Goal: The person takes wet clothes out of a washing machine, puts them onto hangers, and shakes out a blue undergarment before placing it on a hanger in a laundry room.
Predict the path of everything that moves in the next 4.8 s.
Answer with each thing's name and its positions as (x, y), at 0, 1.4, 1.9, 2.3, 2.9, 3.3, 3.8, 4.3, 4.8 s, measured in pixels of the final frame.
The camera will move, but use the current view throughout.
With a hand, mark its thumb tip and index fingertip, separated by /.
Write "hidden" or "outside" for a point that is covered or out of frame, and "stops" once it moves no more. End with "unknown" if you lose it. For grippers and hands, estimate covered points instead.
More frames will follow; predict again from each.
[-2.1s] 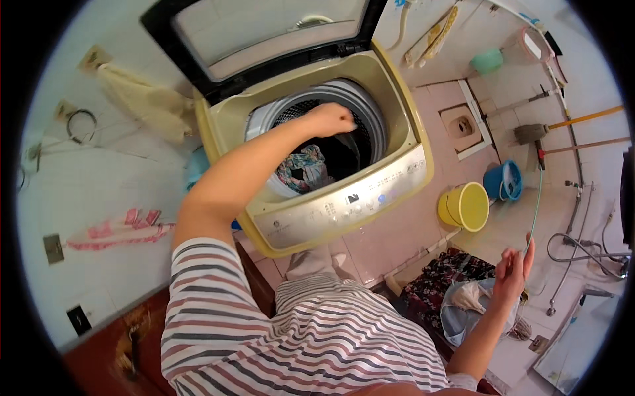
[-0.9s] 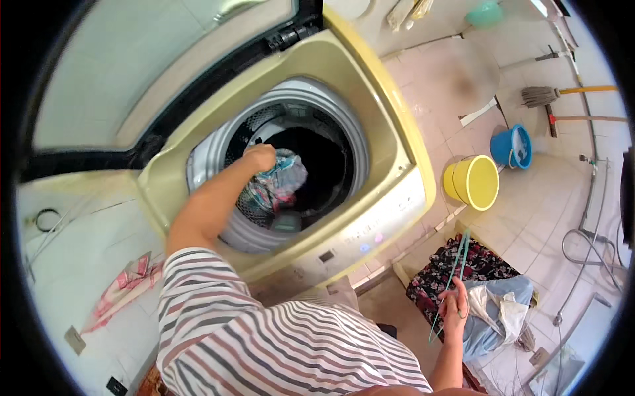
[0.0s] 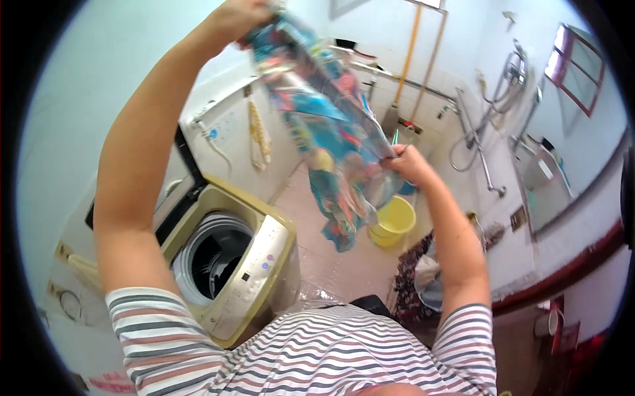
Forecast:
blue floral garment: (329, 129) (419, 216) (360, 246) (377, 248) (374, 282) (346, 289) (322, 281) (361, 241) (407, 258)
teal wire hanger: (396, 144) (505, 147) (411, 239) (407, 177) (416, 234) (420, 201) (374, 215) (391, 204) (403, 211)
left hand: (271, 23)/(276, 26) (350, 159)/(348, 147) (392, 198)/(399, 190) (337, 253)/(347, 245) (340, 288)/(338, 281) (337, 282)/(343, 278) (316, 254)/(322, 249) (307, 191)/(313, 188) (371, 204)/(385, 192)
right hand: (384, 162)/(386, 159) (507, 172)/(500, 161) (401, 217)/(397, 215) (422, 205)/(417, 204) (420, 264)/(416, 259) (439, 234)/(431, 232) (391, 233)/(377, 239) (418, 220)/(409, 223) (410, 214)/(404, 220)

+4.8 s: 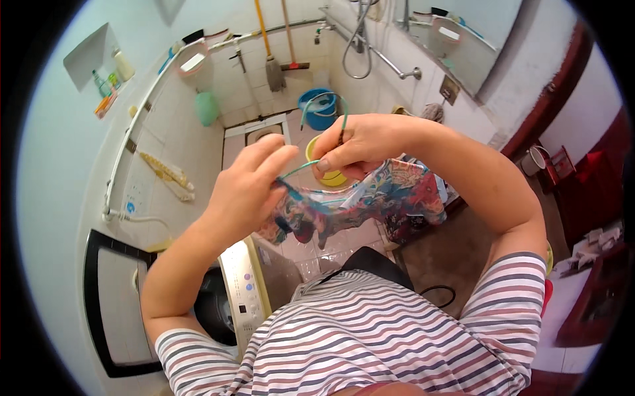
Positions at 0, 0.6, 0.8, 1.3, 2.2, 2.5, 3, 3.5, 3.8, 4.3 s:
blue floral garment: (357, 201) (326, 218) (330, 226) (349, 220) (397, 180) stops
teal wire hanger: (316, 166) (305, 155) (331, 175) (359, 175) (428, 125) hidden hidden hidden hidden hidden
black printed T-shirt: (238, 304) (238, 304) (238, 304) (238, 304) (238, 304) (238, 304) (238, 304) (238, 292) (184, 297) (180, 290)
left hand: (278, 182)/(282, 162) (246, 201)/(250, 199) (269, 207)/(270, 204) (275, 244)/(269, 227) (202, 317)/(199, 317) (229, 315)/(226, 314) (287, 330)/(278, 327) (250, 308)/(251, 310) (195, 289)/(203, 293) (158, 310)/(145, 289)
right hand: (322, 167)/(323, 174) (413, 181)/(399, 167) (370, 170)/(357, 152) (376, 166)/(371, 166) (438, 115)/(437, 109) (385, 172)/(388, 173) (379, 239)/(383, 239) (356, 255)/(359, 255) (272, 250)/(271, 246) (177, 181)/(175, 184)

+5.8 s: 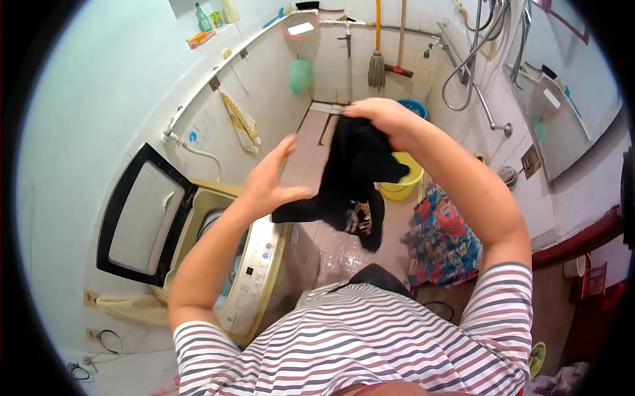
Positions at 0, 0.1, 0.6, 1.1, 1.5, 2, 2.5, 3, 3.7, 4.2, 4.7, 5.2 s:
black printed T-shirt: (352, 178) (350, 182) (330, 185) (281, 206) (279, 222) (173, 288) (146, 327) (140, 322) (147, 329) (273, 295) (436, 250) (423, 260)
white wire hanger: hidden hidden hidden hidden hidden hidden hidden hidden (88, 245) (467, 42) (437, 160) (444, 226)
left hand: (308, 188)/(296, 147) (324, 154)/(311, 120) (277, 132)/(284, 129) (224, 151)/(249, 146) (194, 199)/(190, 184) (137, 249)/(139, 245) (152, 298)/(158, 294) (165, 329)/(173, 318) (170, 292)/(169, 287) (270, 244)/(269, 223) (363, 230)/(356, 212) (350, 214)/(346, 206)
right hand: (347, 111)/(344, 121) (312, 113)/(313, 126) (379, 164)/(377, 162) (312, 203)/(298, 188) (297, 179)/(305, 175) (193, 245)/(194, 239) (41, 175)/(41, 168) unknown

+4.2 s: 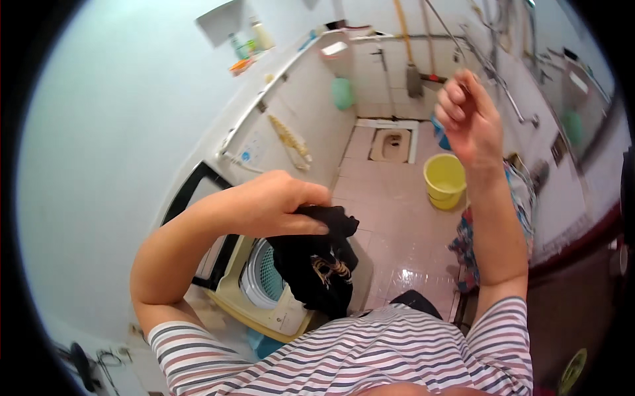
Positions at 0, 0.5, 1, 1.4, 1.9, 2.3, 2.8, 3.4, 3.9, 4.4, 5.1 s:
black printed T-shirt: (317, 257) (437, 238) (446, 250) (447, 249) (441, 249) (432, 252) (414, 231) (437, 189) (402, 267) (414, 222) (407, 212)
white wire hanger: (451, 45) (458, 152) (476, 217) (473, 228) (458, 202) (445, 211) (426, 194) (439, 132) (423, 234) (421, 181) (414, 171)
left hand: (319, 228)/(319, 212) (399, 219)/(393, 204) (391, 210)/(388, 204) (391, 196)/(391, 191) (400, 207)/(405, 190) (411, 205)/(413, 203) (383, 190)/(386, 190) (396, 114)/(402, 114) (378, 237)/(383, 234) (378, 193)/(384, 183) (407, 149)/(410, 161)
right hand: (475, 77)/(463, 79) (510, 169)/(501, 170) (516, 216)/(507, 218) (500, 220)/(495, 224) (470, 182)/(466, 190) (452, 196)/(451, 201) (473, 223)/(472, 214) (499, 136)/(493, 129) (463, 260)/(457, 251) (475, 196)/(469, 189) (535, 212)/(537, 210)

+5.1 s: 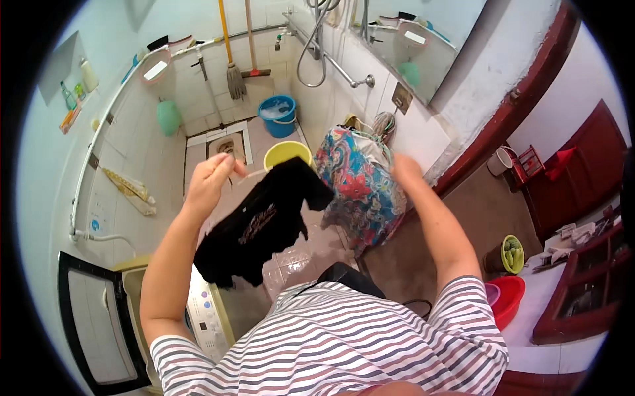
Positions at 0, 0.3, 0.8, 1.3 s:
blue floral garment: (359, 188) (359, 185) (335, 210) (303, 231)
teal wire hanger: hidden (366, 161) (316, 188) (284, 196)
black printed T-shirt: (260, 223) (273, 231) (312, 190) (293, 185)
white wire hanger: (248, 180) (270, 190) (312, 180) (279, 191)
left hand: (234, 159)/(242, 170) (258, 163)/(267, 161) (313, 153)/(315, 160) (267, 207)/(267, 208)
right hand: (391, 162)/(393, 159) (380, 165)/(383, 164) (318, 213)/(320, 212) (376, 159)/(381, 155)

